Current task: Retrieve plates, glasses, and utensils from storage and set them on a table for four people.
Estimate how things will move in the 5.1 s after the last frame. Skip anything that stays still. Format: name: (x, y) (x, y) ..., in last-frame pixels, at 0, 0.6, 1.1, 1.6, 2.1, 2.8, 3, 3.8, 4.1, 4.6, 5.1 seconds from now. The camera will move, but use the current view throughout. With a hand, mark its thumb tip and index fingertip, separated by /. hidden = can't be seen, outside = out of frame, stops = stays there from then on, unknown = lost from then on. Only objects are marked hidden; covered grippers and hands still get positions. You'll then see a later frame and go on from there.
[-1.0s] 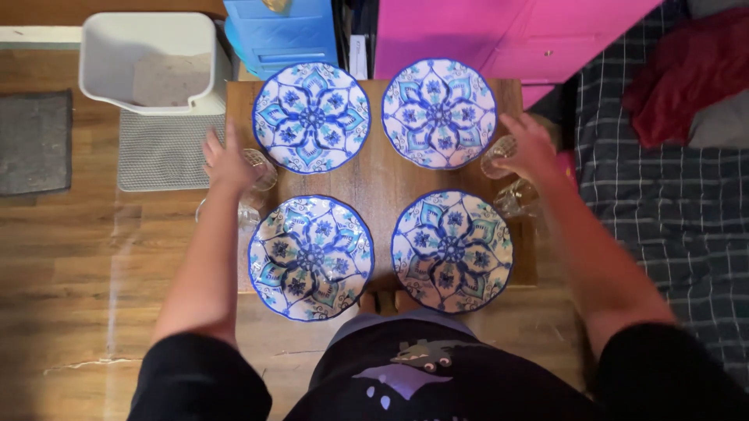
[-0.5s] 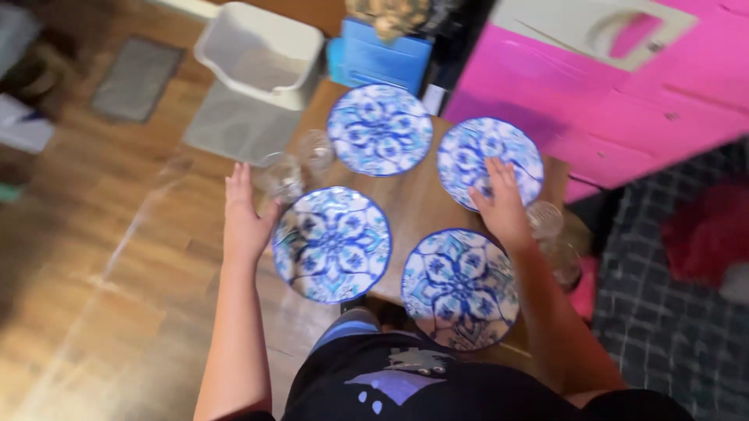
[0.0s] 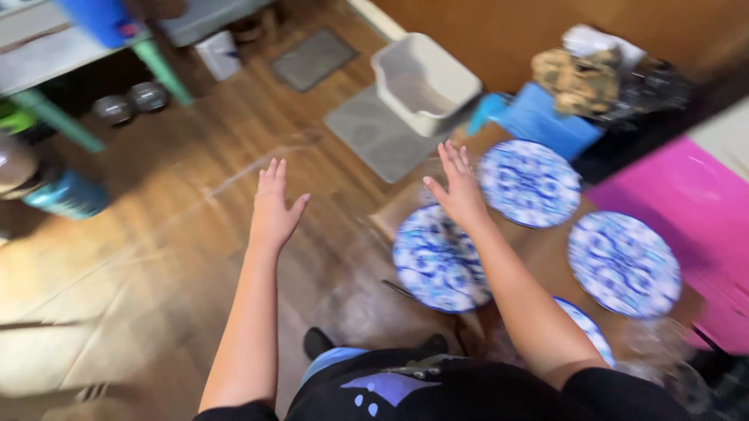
left hand: (309, 197)/(282, 159) (146, 221)/(101, 199) (55, 159)/(15, 142) outside outside outside outside outside outside outside outside/(9, 20)
right hand: (427, 181)/(443, 146) (239, 157)/(236, 120) (137, 107)/(130, 77) (52, 39)/(46, 12) outside outside outside outside outside outside outside

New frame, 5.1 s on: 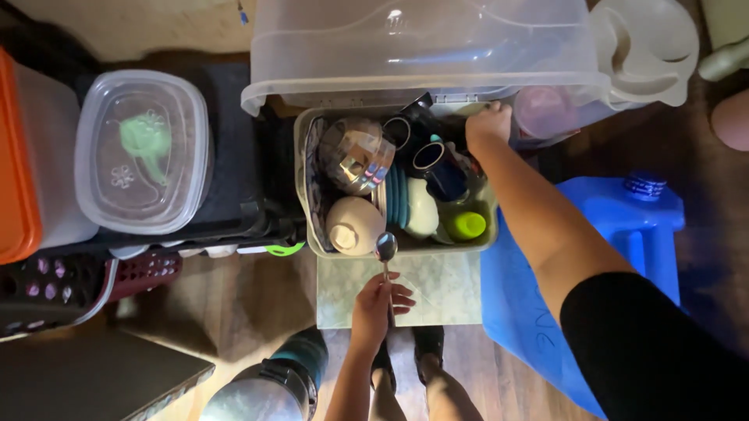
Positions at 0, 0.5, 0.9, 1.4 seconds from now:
metal spoon: (387, 276) (388, 271) (424, 304) outside
metal spoon: hidden hidden (591, 333) outside
left hand: (387, 283)/(398, 277) (388, 278)/(401, 269) (429, 322)/(440, 303) outside
right hand: (477, 131)/(480, 127) (494, 133)/(490, 129) (651, 290)/(688, 299) outside

